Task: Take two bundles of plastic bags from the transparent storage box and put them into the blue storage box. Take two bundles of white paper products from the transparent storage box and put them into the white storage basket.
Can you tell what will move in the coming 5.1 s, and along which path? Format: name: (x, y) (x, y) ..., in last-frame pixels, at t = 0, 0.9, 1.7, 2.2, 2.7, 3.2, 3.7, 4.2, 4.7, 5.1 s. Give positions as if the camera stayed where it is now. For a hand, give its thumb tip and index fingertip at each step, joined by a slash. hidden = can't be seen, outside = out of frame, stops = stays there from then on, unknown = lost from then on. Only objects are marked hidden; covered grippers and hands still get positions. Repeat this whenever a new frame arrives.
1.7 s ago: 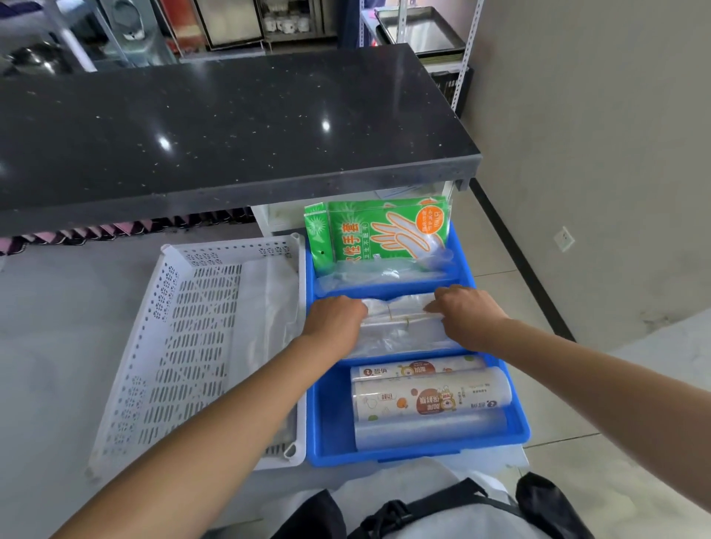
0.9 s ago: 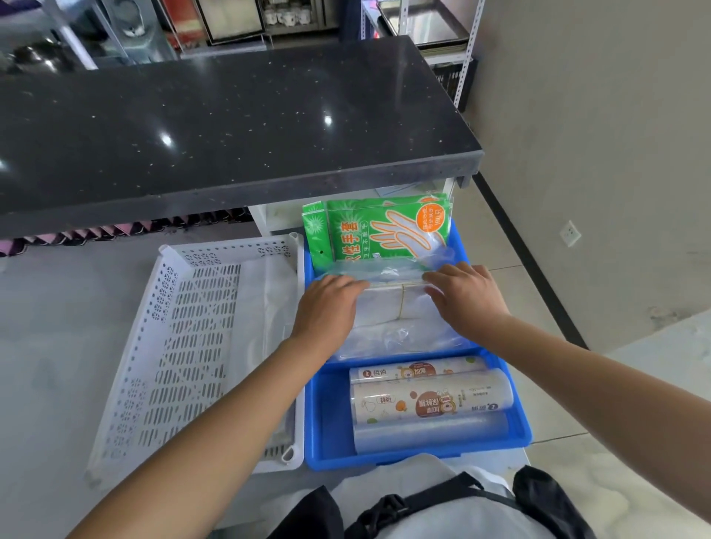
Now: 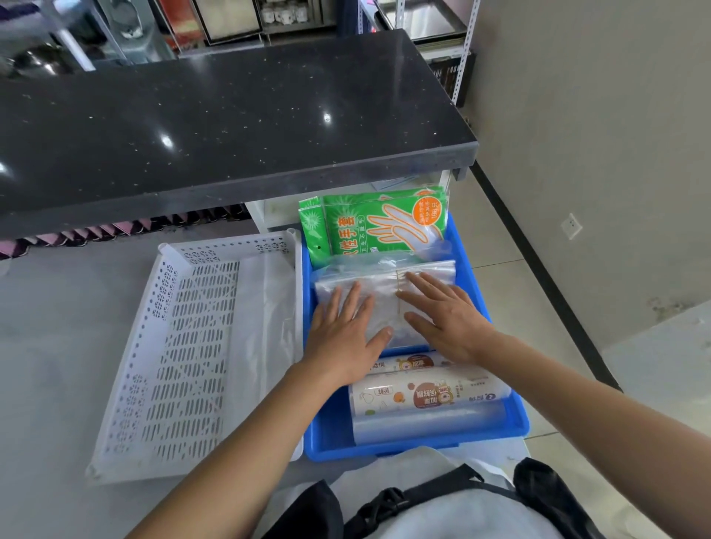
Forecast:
left hand: (388, 327)/(370, 290) (387, 338)/(383, 327) outside outside outside outside outside outside outside outside
right hand: (407, 313)/(396, 287) (424, 336)/(428, 351) outside/(201, 530) outside outside outside outside outside outside outside

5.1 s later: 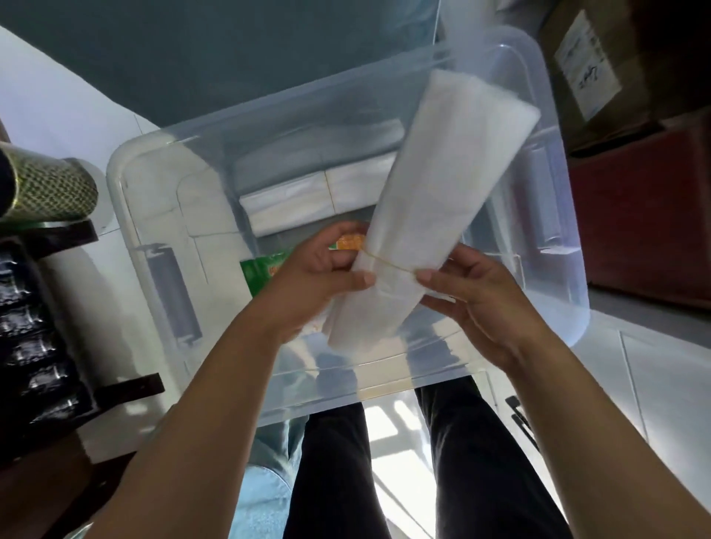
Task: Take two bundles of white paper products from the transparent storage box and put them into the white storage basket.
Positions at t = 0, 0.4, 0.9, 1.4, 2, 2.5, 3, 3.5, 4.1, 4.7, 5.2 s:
white rubber-banded bundle: (428, 211) (468, 189) (480, 189) (486, 190) (495, 192) outside hidden hidden hidden hidden outside
white rubber-banded bundle: (328, 192) (328, 192) (335, 195) (342, 211) (297, 246) outside hidden hidden hidden outside hidden
left hand: (372, 283)/(375, 235) (332, 210)/(327, 190) (322, 216)/(322, 172) (325, 216)/(339, 189) (295, 264)/(294, 236) outside/(100, 528) unknown
right hand: (420, 278)/(412, 247) (445, 248)/(449, 217) (458, 248)/(462, 220) (462, 252)/(466, 222) (522, 244)/(513, 193) unknown

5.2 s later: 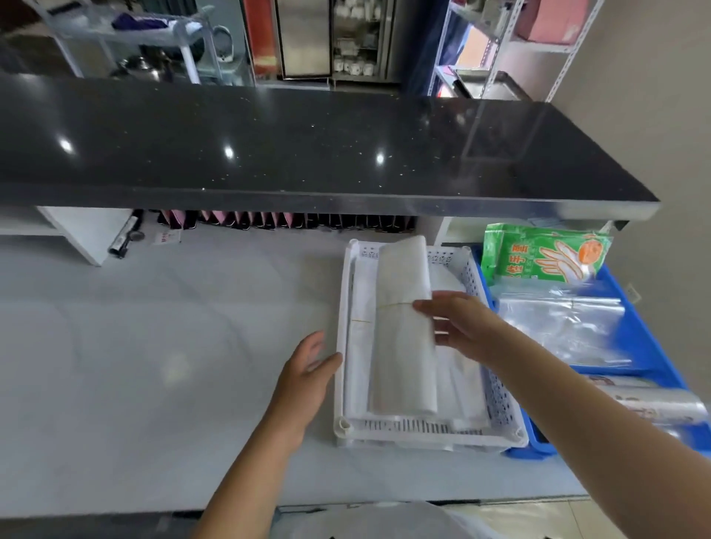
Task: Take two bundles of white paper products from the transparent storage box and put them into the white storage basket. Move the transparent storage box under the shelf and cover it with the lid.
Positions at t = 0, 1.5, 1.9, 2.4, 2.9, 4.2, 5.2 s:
white rubber-banded bundle: (403, 325) (370, 333) stops
left hand: (338, 353)/(327, 329) outside outside outside outside outside outside
right hand: (412, 310)/(416, 305) outside/(309, 485) outside outside outside/(137, 520) outside outside

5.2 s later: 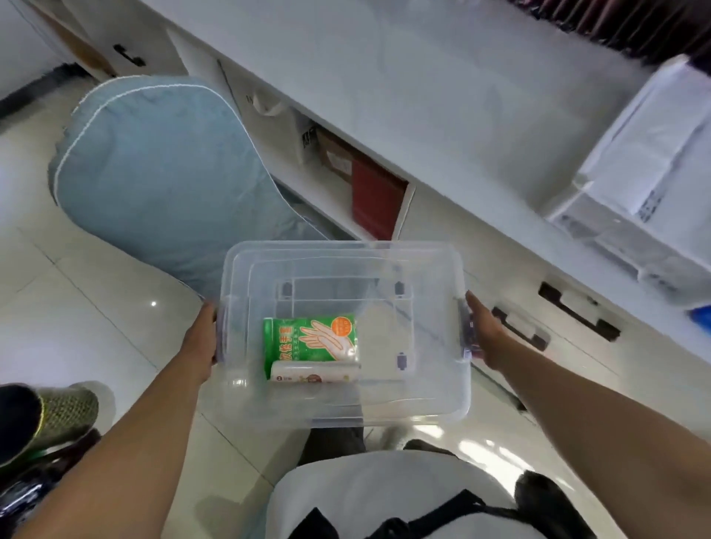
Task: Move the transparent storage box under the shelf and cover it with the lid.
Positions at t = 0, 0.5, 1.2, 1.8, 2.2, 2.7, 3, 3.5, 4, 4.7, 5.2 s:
transparent storage box: (344, 331) (498, 464) outside outside outside outside outside outside outside outside outside
left hand: (215, 299)/(232, 317) (399, 353)/(393, 373) (639, 449)/(607, 454) outside outside outside outside outside outside outside outside
right hand: (462, 290)/(453, 315) (678, 504)/(634, 516) outside outside outside outside outside outside outside outside outside

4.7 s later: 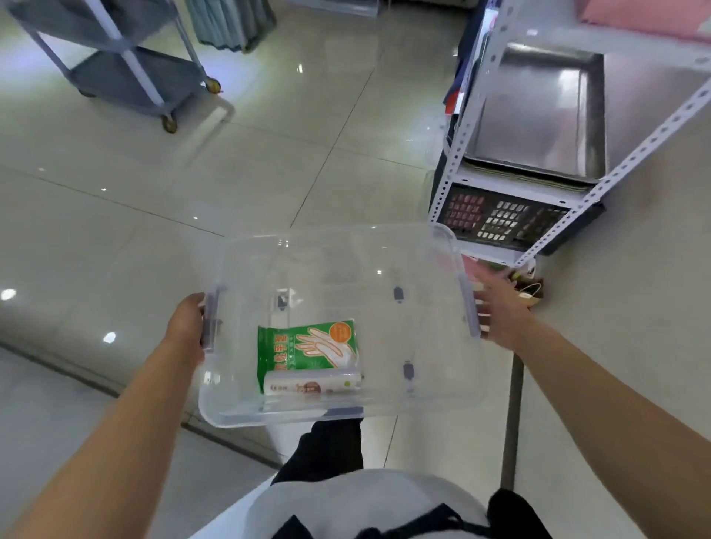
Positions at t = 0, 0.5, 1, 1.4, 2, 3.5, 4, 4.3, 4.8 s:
transparent storage box: (342, 328) (318, 187) (294, 99) (310, 47) (375, 36) (382, 158) stops
left hand: (205, 295)/(217, 303) (181, 114)/(193, 129) (181, 12)/(190, 25) outside outside (405, 95)/(397, 102) (420, 117)/(433, 114) stops
right hand: (465, 271)/(456, 297) (404, 108)/(397, 128) (355, 9)/(356, 27) outside outside (373, 144)/(366, 147) (375, 146)/(381, 154) (366, 150)/(373, 161) (367, 140)/(373, 150)

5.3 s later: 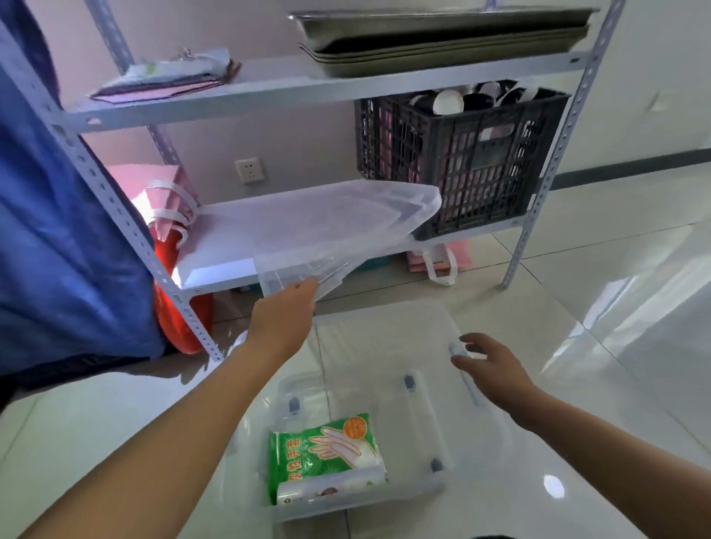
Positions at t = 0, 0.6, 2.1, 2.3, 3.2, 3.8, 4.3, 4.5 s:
transparent storage box: (361, 413) (361, 413) (361, 413) (361, 413) (368, 428) (368, 442) (356, 444) (358, 440)
transparent box lid: (339, 236) (308, 259) (352, 391) (352, 390) (365, 397) (364, 413) (352, 416) (354, 412)
left hand: (309, 298)/(311, 283) (139, 349)/(176, 345) (224, 424)/(222, 425) (235, 421)/(221, 422) (253, 479)/(240, 445) (266, 380)/(244, 361) (237, 481)/(252, 450) (239, 506)/(250, 444)
right hand: (453, 361)/(456, 341) (473, 313)/(470, 313) (456, 383)/(466, 378) (458, 384)/(473, 378) (447, 336)/(453, 325) (407, 470)/(420, 458) (446, 462)/(435, 438) (451, 473)/(437, 420)

